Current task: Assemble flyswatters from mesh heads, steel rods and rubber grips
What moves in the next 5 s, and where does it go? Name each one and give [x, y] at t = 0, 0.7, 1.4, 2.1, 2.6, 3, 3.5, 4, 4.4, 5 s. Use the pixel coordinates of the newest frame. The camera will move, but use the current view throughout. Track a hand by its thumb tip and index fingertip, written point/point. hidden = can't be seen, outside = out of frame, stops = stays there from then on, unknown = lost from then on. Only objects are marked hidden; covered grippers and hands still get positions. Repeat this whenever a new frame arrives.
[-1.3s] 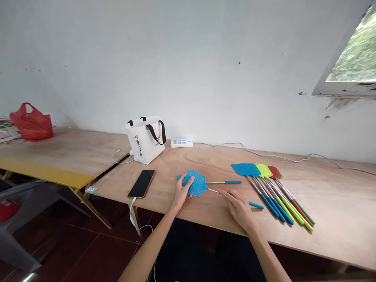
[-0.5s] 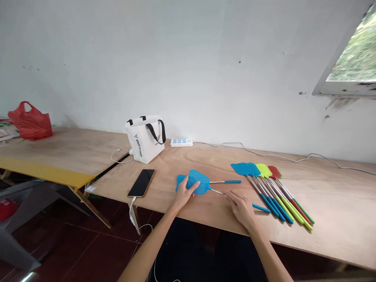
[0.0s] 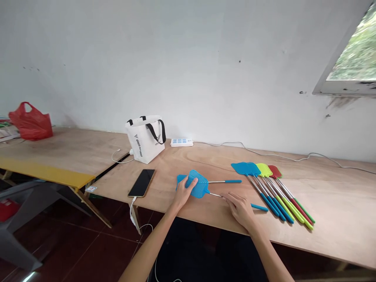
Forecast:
left hand: [197, 178]/[195, 185] [199, 181]/[197, 183] [205, 193]/[196, 178] [204, 191]/[197, 176] [205, 191]/[198, 175] [203, 186]/[199, 183] [202, 188]/[198, 185] [201, 194]/[197, 194] [194, 183]/[189, 186] [198, 187]/[195, 190]

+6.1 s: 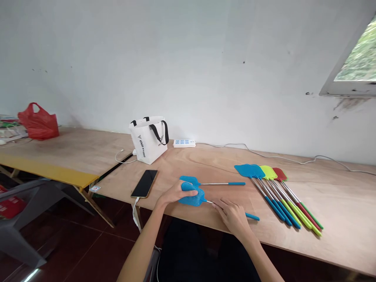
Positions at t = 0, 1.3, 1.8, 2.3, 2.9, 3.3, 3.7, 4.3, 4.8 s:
blue telescopic flyswatter: [214, 204] [214, 192] [214, 192] [214, 192] [214, 192] [214, 192] [214, 192] [214, 192] [215, 187]
left hand: [198, 194]/[193, 196] [190, 183]/[188, 177] [190, 183]/[188, 177] [190, 183]/[189, 177] [190, 183]/[189, 177] [190, 183]/[188, 177] [190, 183]/[189, 177] [190, 183]/[189, 177] [187, 175]/[185, 168]
right hand: [216, 204]/[213, 205] [237, 197]/[240, 186] [236, 197]/[239, 189] [237, 197]/[240, 187] [236, 197]/[238, 189] [236, 198]/[238, 189] [236, 197]/[237, 189] [236, 197]/[237, 193] [241, 192]/[240, 190]

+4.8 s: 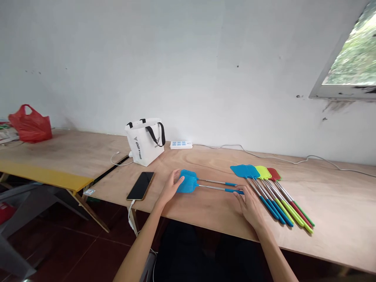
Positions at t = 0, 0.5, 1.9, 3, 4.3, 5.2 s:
blue telescopic flyswatter: [211, 188] [204, 184] [188, 190] [204, 191] [201, 187] [203, 191]
left hand: [184, 177]/[181, 170] [191, 174]/[192, 174] [155, 166]/[162, 173] [213, 192]/[214, 199] [187, 179]/[198, 186] [211, 191]/[215, 199]
right hand: [236, 193]/[236, 191] [223, 198]/[221, 197] [230, 211]/[239, 224] [214, 204]/[211, 201] [232, 199]/[231, 203] [214, 203]/[214, 203]

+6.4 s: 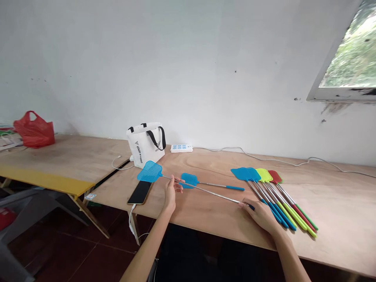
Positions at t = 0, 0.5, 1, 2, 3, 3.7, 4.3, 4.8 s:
blue telescopic flyswatter: [199, 188] [200, 190] [202, 195] [202, 195] [206, 197] [208, 199] [201, 203] [198, 202]
left hand: [175, 174]/[178, 181] [176, 177]/[185, 182] [209, 192]/[215, 202] [214, 197]/[215, 203] [206, 191]/[214, 197] [208, 192]/[216, 202] [222, 208]/[218, 228] [222, 211]/[220, 228]
right hand: [242, 202]/[244, 210] [239, 202]/[240, 210] [216, 204]/[215, 208] [216, 204]/[216, 209] [217, 204]/[215, 207] [217, 204]/[216, 209] [222, 210]/[211, 204] [226, 194]/[222, 189]

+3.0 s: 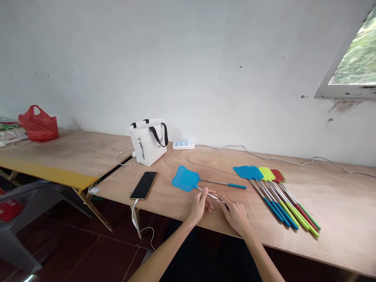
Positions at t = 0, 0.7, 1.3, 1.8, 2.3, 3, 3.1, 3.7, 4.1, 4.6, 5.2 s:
blue telescopic flyswatter: [209, 194] [211, 196] [204, 200] [201, 199] [203, 199] [211, 189] stops
blue telescopic flyswatter: [214, 183] [214, 183] [214, 183] [214, 182] [223, 184] [209, 191] [207, 191] [209, 194] [199, 183] [196, 184] [195, 186]
left hand: [208, 188]/[216, 194] [210, 189]/[218, 199] [224, 205]/[220, 225] [224, 208]/[222, 225] [224, 215]/[223, 217] [206, 185]/[215, 190] [204, 184]/[213, 191] [208, 187]/[216, 198] [167, 165]/[172, 175] [158, 167]/[169, 169] [155, 169]/[164, 176]
right hand: [219, 201]/[217, 204] [219, 201]/[218, 206] [224, 207]/[213, 201] [228, 191]/[224, 187] [233, 189]/[233, 192] [224, 201]/[219, 199] [220, 202]/[215, 198] [218, 202]/[214, 197] [236, 197]/[233, 200] [235, 198]/[231, 201] [235, 200]/[239, 205]

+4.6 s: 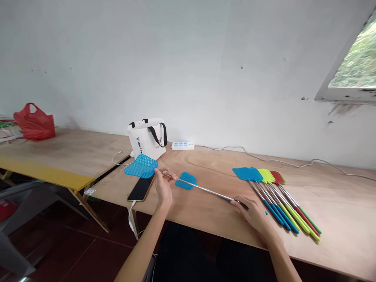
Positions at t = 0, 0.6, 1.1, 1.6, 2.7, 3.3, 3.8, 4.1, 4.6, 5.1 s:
blue telescopic flyswatter: [195, 186] [194, 188] [202, 201] [207, 201] [205, 195] [202, 185] [201, 186] [201, 188] [207, 196] [207, 196]
left hand: [156, 168]/[168, 170] [153, 170]/[163, 177] [199, 190]/[206, 198] [206, 190]/[209, 195] [197, 183]/[204, 191] [161, 165]/[169, 173] [163, 165]/[167, 173] [161, 168]/[167, 171] [202, 186]/[213, 193] [207, 190]/[217, 197]
right hand: [234, 201]/[230, 203] [235, 202]/[238, 208] [207, 204]/[205, 206] [213, 206]/[210, 201] [219, 205]/[217, 204] [245, 203]/[243, 204] [247, 202]/[244, 203] [244, 202]/[242, 204] [219, 205]/[214, 200] [217, 203]/[213, 199]

